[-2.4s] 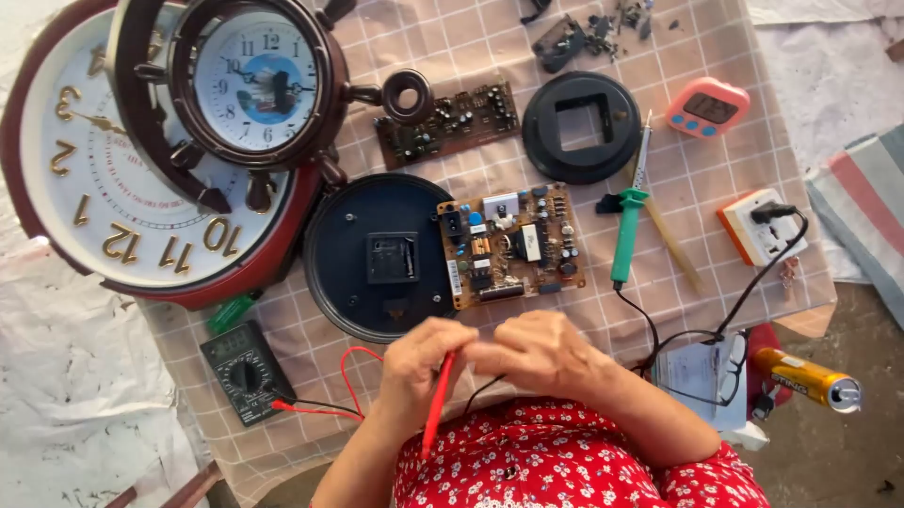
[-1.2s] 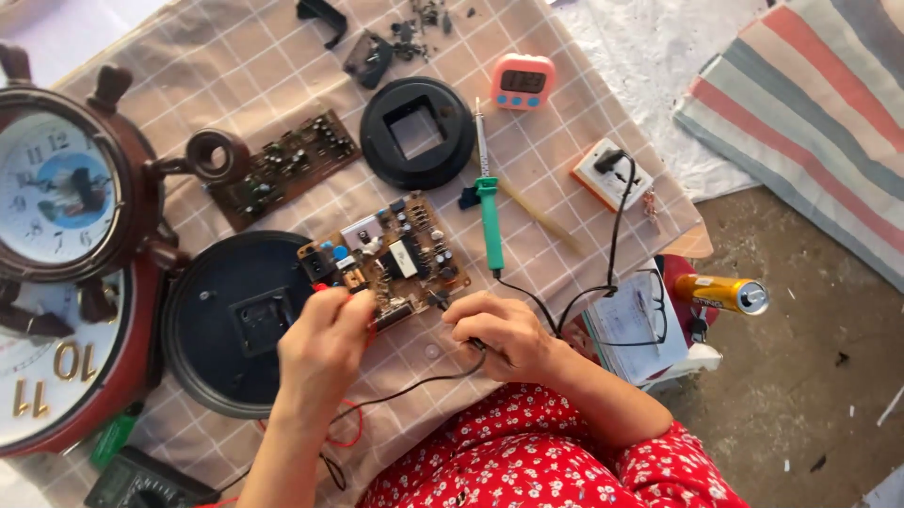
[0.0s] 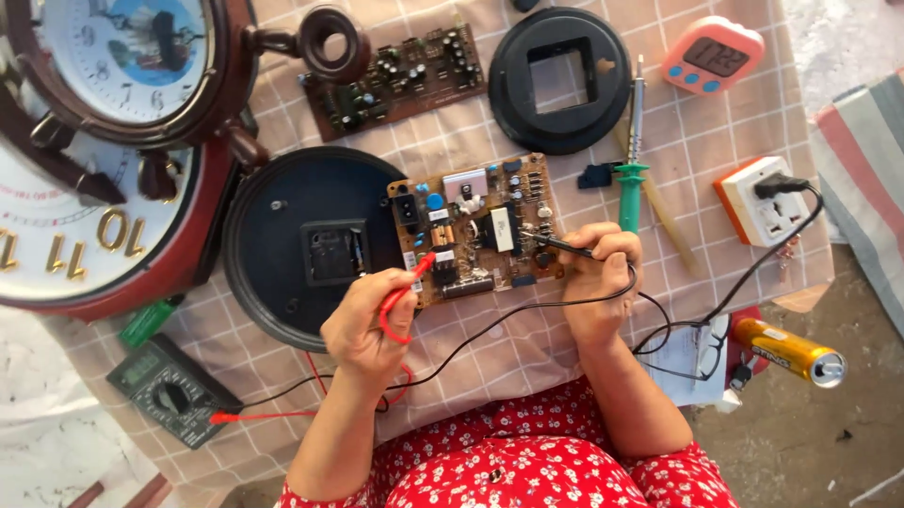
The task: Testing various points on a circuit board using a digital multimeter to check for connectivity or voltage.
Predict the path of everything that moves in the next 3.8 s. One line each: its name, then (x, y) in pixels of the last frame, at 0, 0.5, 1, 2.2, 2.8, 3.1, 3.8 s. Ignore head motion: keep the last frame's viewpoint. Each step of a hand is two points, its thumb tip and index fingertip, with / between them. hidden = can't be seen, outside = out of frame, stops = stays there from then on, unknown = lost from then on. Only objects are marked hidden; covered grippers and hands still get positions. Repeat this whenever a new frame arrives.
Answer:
red multimeter probe: (407, 284) (386, 278) (393, 283) (397, 285) (396, 284) (394, 281) (400, 272)
black multimeter probe: (572, 248) (600, 258) (599, 267) (583, 260) (581, 259) (576, 266) (587, 250)
left hand: (414, 293)/(407, 279) (375, 298)/(382, 278) (359, 310)/(349, 279) (400, 289)/(388, 278) (397, 292)/(385, 280) (395, 290)/(385, 282) (399, 280)/(390, 269)
right hand: (624, 253)/(603, 263) (650, 284)/(640, 279) (651, 279)/(634, 278) (628, 277)/(602, 280) (629, 273)/(604, 279) (628, 280)/(603, 284) (637, 265)/(608, 269)

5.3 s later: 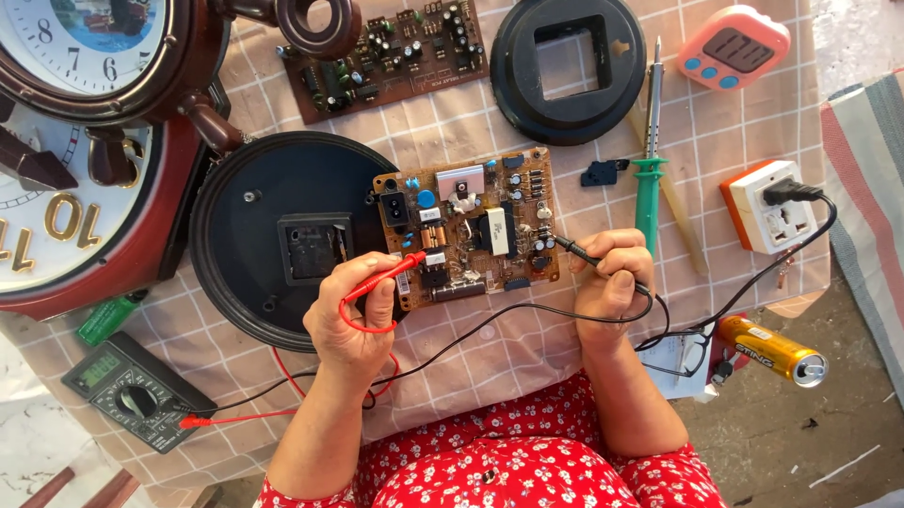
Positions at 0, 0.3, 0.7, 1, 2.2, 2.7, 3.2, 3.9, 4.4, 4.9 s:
red multimeter probe: (391, 272) (393, 271) (392, 275) (372, 282) (374, 258) (382, 274) (387, 282) (385, 279) stops
black multimeter probe: (583, 255) (590, 262) (585, 249) (580, 246) (577, 270) (577, 271) (591, 276) (579, 270) stops
left hand: (389, 282)/(375, 266) (389, 281)/(377, 266) (388, 284)/(380, 273) (364, 298)/(355, 290) (377, 252)/(379, 247) (387, 278)/(381, 276) (390, 286)/(385, 281) (386, 284)/(380, 277) (384, 288)/(376, 277) (373, 293)/(366, 284)
right hand: (630, 275)/(602, 278) (649, 288)/(620, 287) (639, 273)/(609, 275) (625, 267)/(601, 270) (631, 271)/(607, 286) (630, 273)/(605, 286) (650, 291)/(622, 298) (633, 276)/(608, 286) stops

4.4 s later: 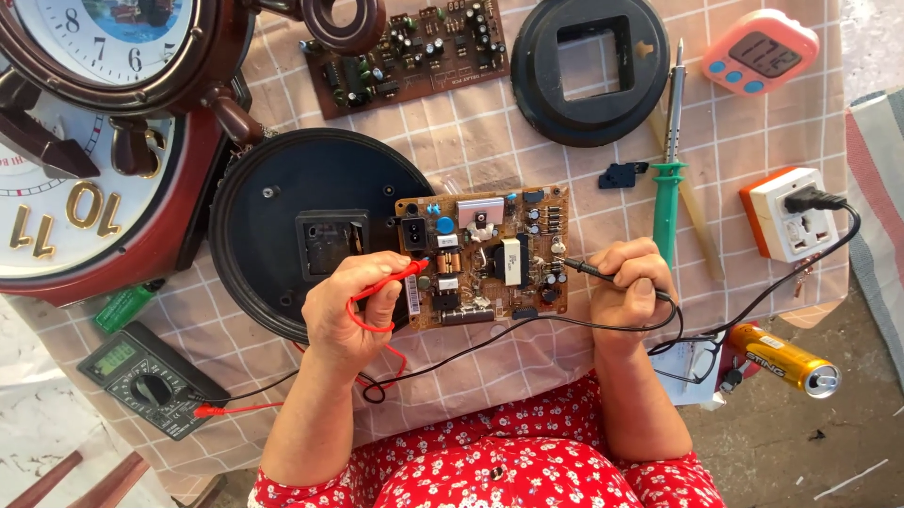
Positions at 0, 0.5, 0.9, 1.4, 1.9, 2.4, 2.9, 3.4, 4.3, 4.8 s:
right hand: (646, 277)/(622, 289) (643, 277)/(618, 289) (647, 279)/(621, 289) (656, 277)/(629, 285) (650, 280)/(623, 287) (644, 278)/(621, 287) (641, 284)/(618, 292) (650, 285)/(621, 288) (625, 277)/(602, 279) (629, 286)/(611, 287)

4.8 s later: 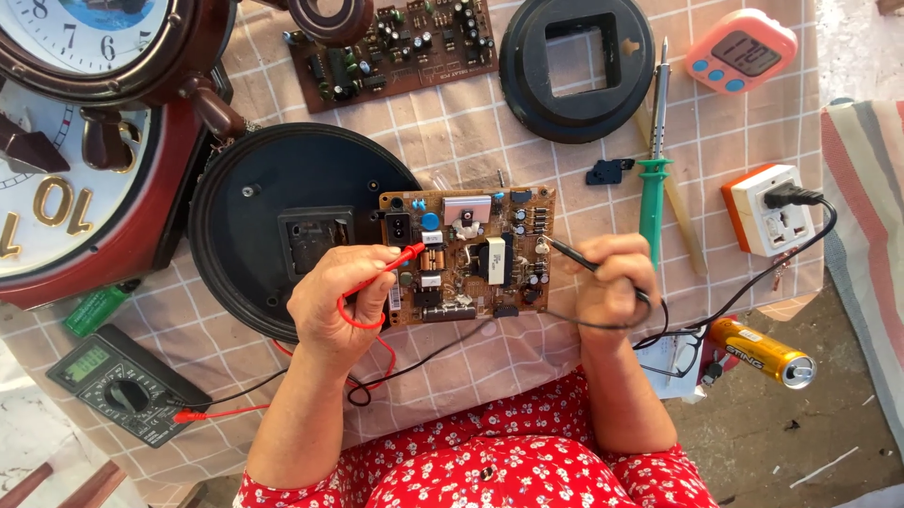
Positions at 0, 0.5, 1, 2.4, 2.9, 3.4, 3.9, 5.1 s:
red multimeter probe: (393, 264) (382, 269) (397, 266) (402, 258) (404, 258) (413, 245) stops
left hand: (396, 274)/(388, 265) (379, 290)/(372, 279) (403, 296)/(399, 285) (408, 284)/(401, 272) (407, 282)/(402, 273) (426, 246)/(422, 242) (420, 240)/(413, 237) (418, 250)/(407, 242)

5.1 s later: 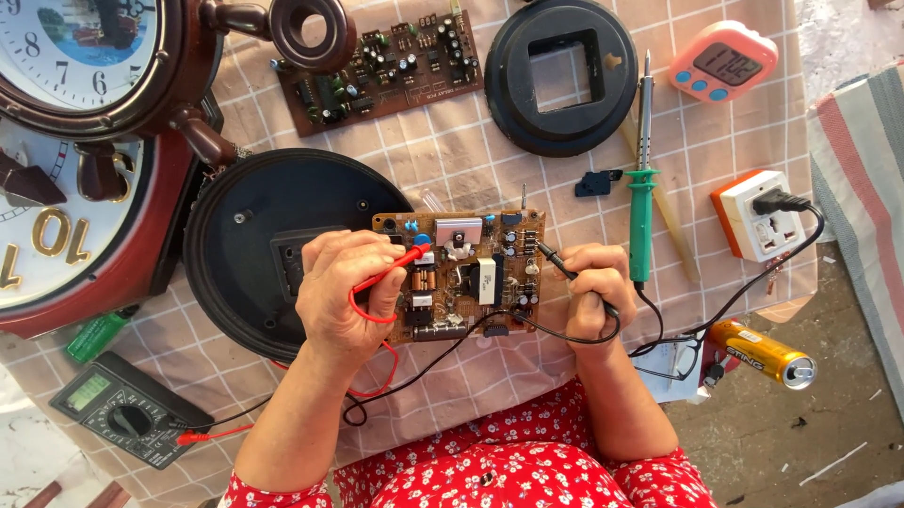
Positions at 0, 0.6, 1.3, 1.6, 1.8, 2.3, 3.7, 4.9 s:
black multimeter probe: (559, 262) (569, 258) (564, 255) (565, 255) (565, 255) (567, 258) (575, 264) (574, 251)
right hand: (593, 294)/(577, 294) (610, 281)/(589, 286) (600, 278)/(581, 282) (602, 278)/(582, 282) (605, 280)/(586, 284) (604, 280)/(586, 285) (616, 289)/(597, 291) (614, 273)/(591, 275)

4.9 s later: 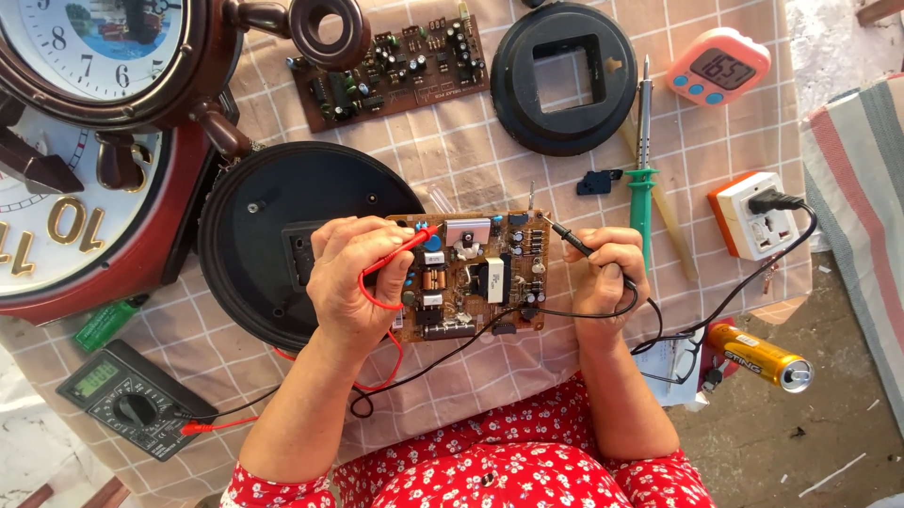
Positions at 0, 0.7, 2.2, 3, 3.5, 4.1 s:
black multimeter probe: (576, 244) (559, 246) (567, 242) (523, 255) stops
right hand: (615, 265)/(594, 268) (600, 259)/(584, 262) (611, 254)/(595, 259) (559, 284)/(540, 264) (544, 285)/(532, 271) (545, 288)/(533, 274)

